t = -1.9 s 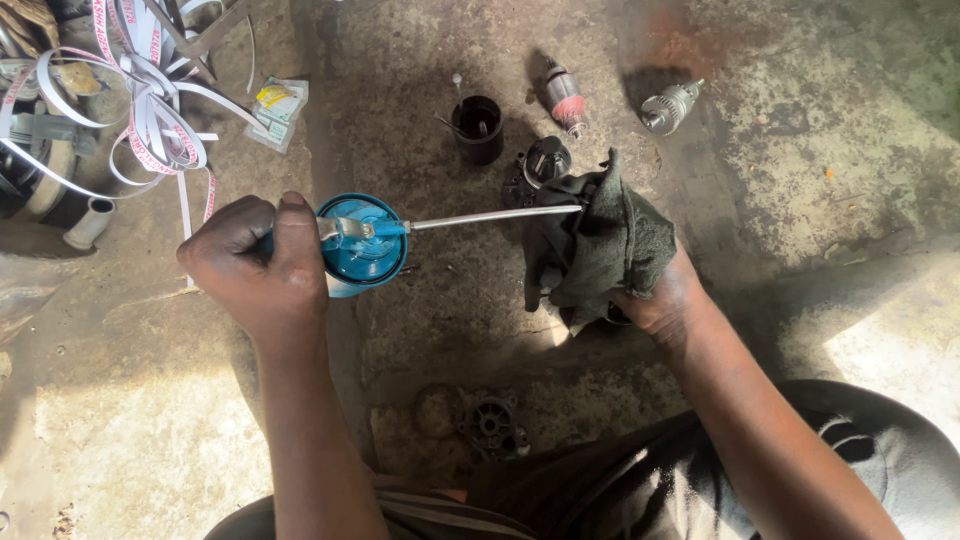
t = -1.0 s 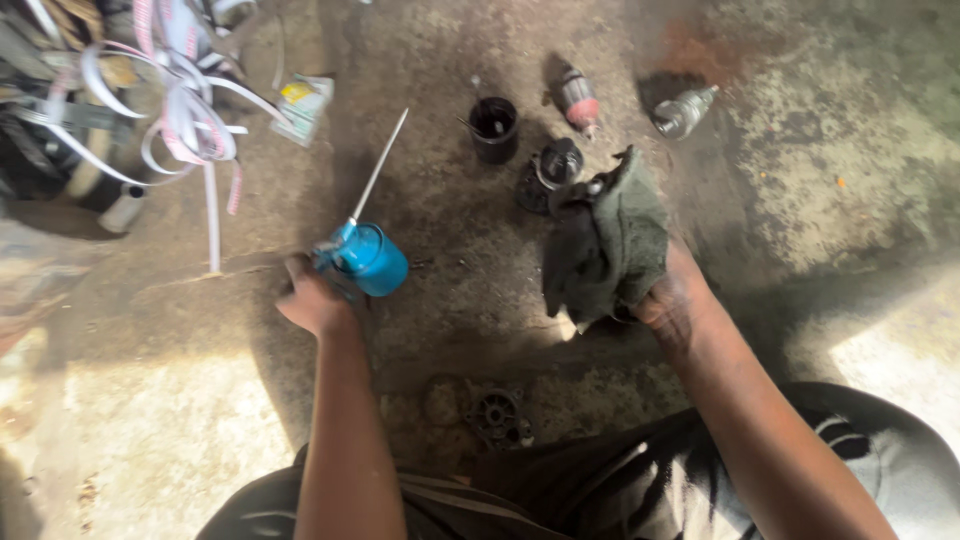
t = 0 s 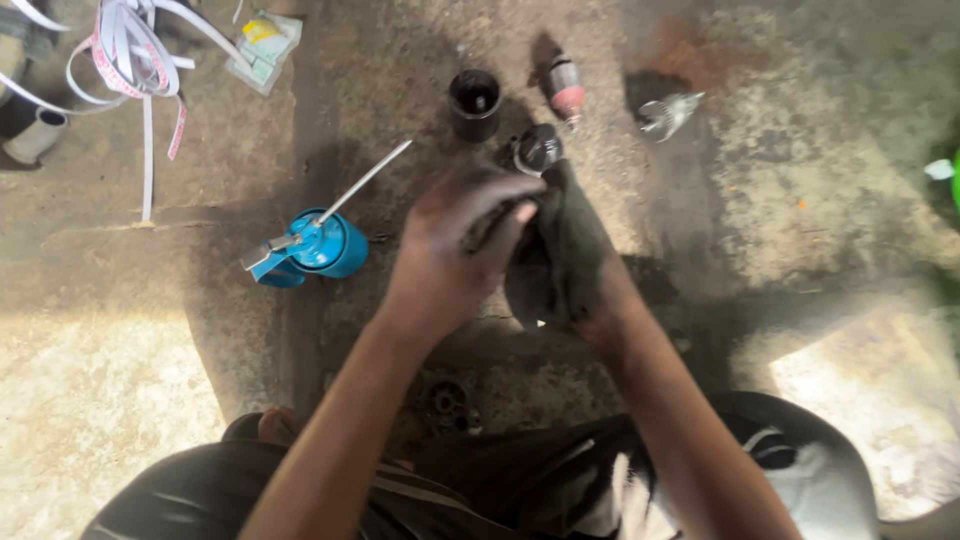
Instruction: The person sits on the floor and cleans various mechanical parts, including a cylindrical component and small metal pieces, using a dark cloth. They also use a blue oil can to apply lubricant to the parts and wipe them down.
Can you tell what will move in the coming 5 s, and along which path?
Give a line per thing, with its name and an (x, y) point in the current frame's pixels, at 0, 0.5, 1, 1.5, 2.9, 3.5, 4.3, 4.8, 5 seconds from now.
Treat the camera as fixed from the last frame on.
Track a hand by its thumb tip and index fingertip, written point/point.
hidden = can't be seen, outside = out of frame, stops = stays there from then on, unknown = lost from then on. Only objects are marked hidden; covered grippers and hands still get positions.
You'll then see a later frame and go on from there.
dark green cloth: (558, 252) (564, 248) (574, 216) (578, 215) (627, 195) (663, 184) (662, 192) (589, 212) (597, 212)
long metal bolt: (563, 176) (524, 194) (504, 153) hidden hidden hidden hidden hidden hidden
left hand: (530, 206)/(537, 181) (501, 161)/(506, 155) (489, 149)/(513, 157) (521, 204)/(532, 135) (490, 159)/(485, 135) (487, 97)/(486, 79) (423, 219)/(425, 217) (527, 217)/(521, 200) (552, 203)/(545, 179)
right hand: (557, 176)/(521, 163) (580, 211)/(540, 190) (586, 164)/(544, 169) (549, 216)/(543, 188) (699, 153)/(672, 146) (720, 150)/(697, 138) (721, 159)/(698, 138) (625, 179)/(591, 169) (579, 202)/(575, 187)

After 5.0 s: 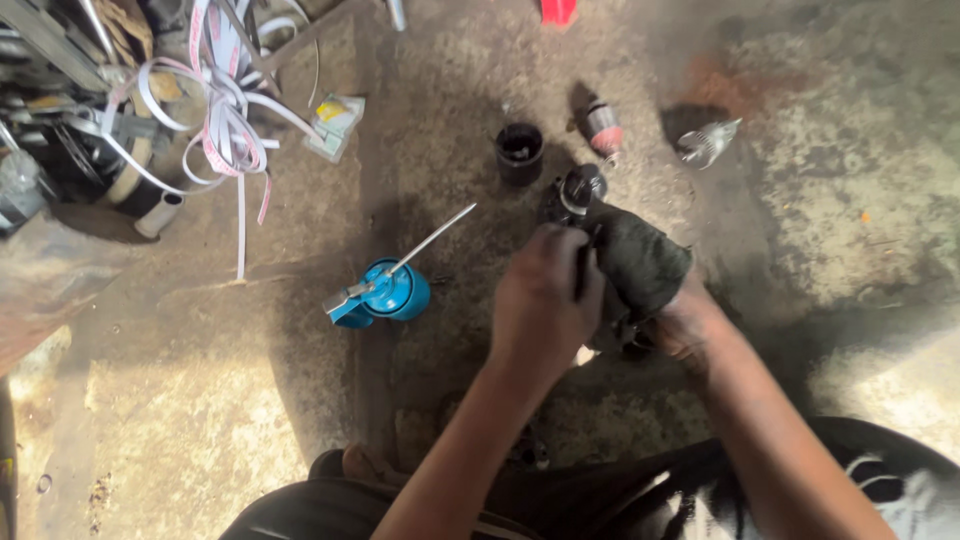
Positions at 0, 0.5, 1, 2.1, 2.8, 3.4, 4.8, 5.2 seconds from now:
dark green cloth: (638, 266) (671, 270) (667, 266) (645, 259) (680, 232) (646, 262) (674, 243) (645, 257)
left hand: (592, 262)/(584, 241) (630, 292)/(610, 270) (610, 289)/(604, 264) (601, 278)/(594, 265) (597, 268)/(598, 268) (598, 256)/(606, 260) (445, 294)/(445, 275) (454, 281)/(452, 274)
right hand: (618, 257)/(613, 244) (654, 259)/(642, 249) (664, 289)/(661, 243) (620, 271)/(619, 243) (718, 196)/(678, 192) (610, 260)/(615, 227) (677, 213)/(670, 202) (658, 230)/(657, 213)

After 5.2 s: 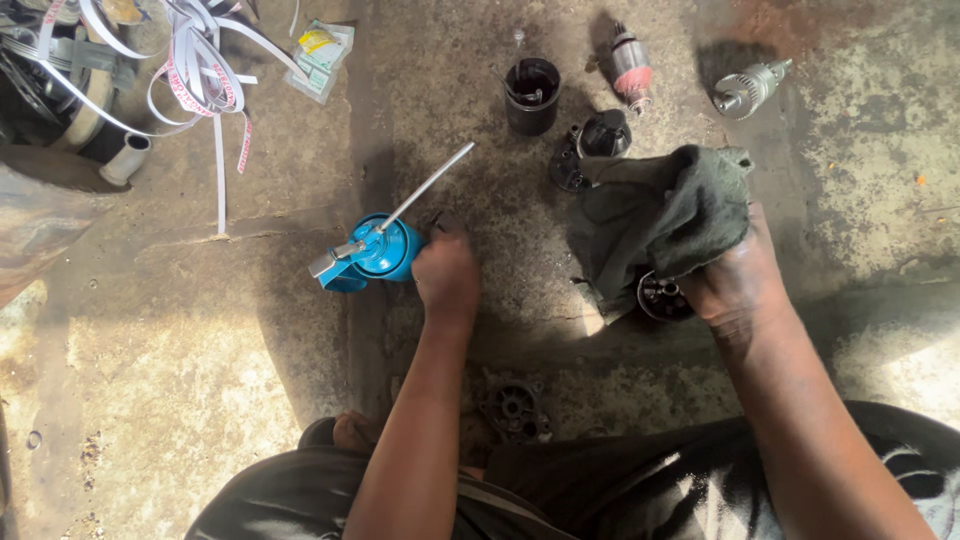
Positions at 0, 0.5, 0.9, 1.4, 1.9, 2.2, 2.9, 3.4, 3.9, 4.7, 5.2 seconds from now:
dark green cloth: (667, 218) (685, 213) (690, 204) (689, 206) (581, 299) (603, 311) stops
small metal bolt: (437, 219) (651, 205) (641, 212) (639, 206) (539, 168) (590, 193) (607, 197) (613, 207) (600, 209) (609, 205) (611, 207)
left hand: (452, 243)/(449, 235) (643, 209)/(638, 203) (634, 216)/(629, 210) (631, 211)/(633, 203) (531, 172)/(535, 165) (587, 200)/(590, 197) (587, 205)/(590, 189) (603, 213)/(606, 207) (588, 215)/(593, 213) (599, 209)/(605, 207) (608, 210)/(608, 217)
right hand: (685, 186)/(684, 166) (681, 196)/(673, 174) (664, 207)/(662, 179) (660, 201)/(657, 177) (611, 305)/(600, 300) (620, 209)/(619, 177) (622, 198)/(625, 194) (627, 195)/(624, 204) (613, 211)/(610, 208) (617, 214)/(620, 201) (614, 221)/(611, 209)

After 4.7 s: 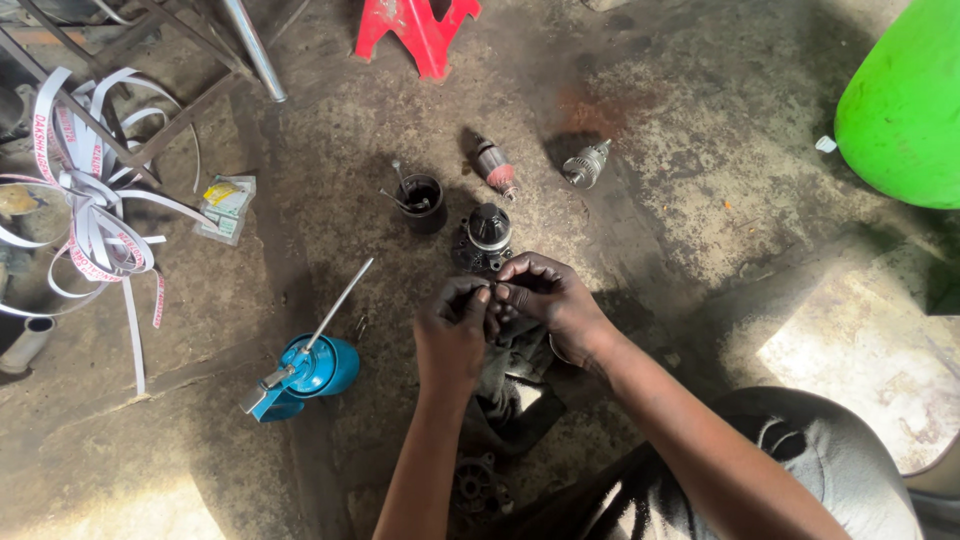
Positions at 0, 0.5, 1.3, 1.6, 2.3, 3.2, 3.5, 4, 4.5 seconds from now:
dark green cloth: (518, 384) (518, 384) (518, 384) (518, 384) (518, 384) (518, 384) (518, 384) (521, 419) (526, 403)
left hand: (487, 291)/(491, 288) (494, 290)/(495, 296) (491, 284)/(481, 274) (491, 281)/(493, 275) (498, 289)/(485, 279) (429, 204)/(423, 198) (434, 204)/(424, 195) (432, 435)/(418, 424) (411, 374)/(406, 362)
right hand: (503, 291)/(502, 280) (501, 298)/(496, 289) (502, 292)/(494, 286) (508, 281)/(500, 277) (513, 282)/(509, 271) (526, 249)/(521, 242) (527, 244)/(523, 238) (504, 379)/(496, 361) (539, 390)/(537, 395)

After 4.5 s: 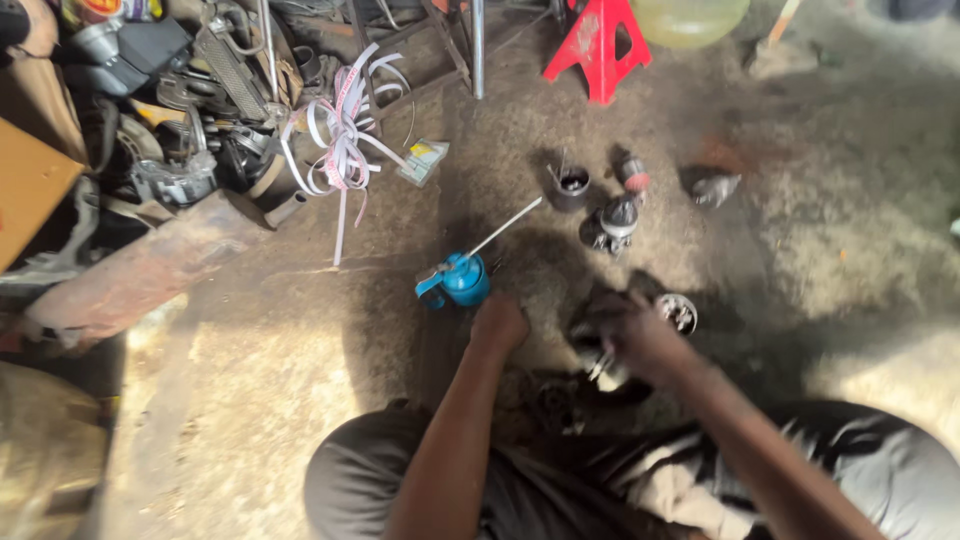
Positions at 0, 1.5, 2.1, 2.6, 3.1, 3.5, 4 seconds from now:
blue oil can: (463, 280) (463, 280) (463, 280) (463, 280) (462, 306) (461, 296) (483, 274)
dark green cloth: (603, 342) (601, 383) stops
bunch of small metal pieces: hidden hidden hidden hidden hidden (644, 286) (617, 258)
left hand: (515, 314)/(512, 307) (505, 323)/(505, 309) (512, 355)/(508, 347) (652, 375)/(650, 311) (425, 280)/(411, 297) (423, 259)/(422, 278) (453, 227)/(445, 245)
right hand: (614, 348)/(613, 349) (603, 291)/(594, 285) (584, 337)/(585, 330) (640, 323)/(617, 316) (652, 327)/(637, 324) (663, 262)/(635, 264) (664, 222)/(607, 230)

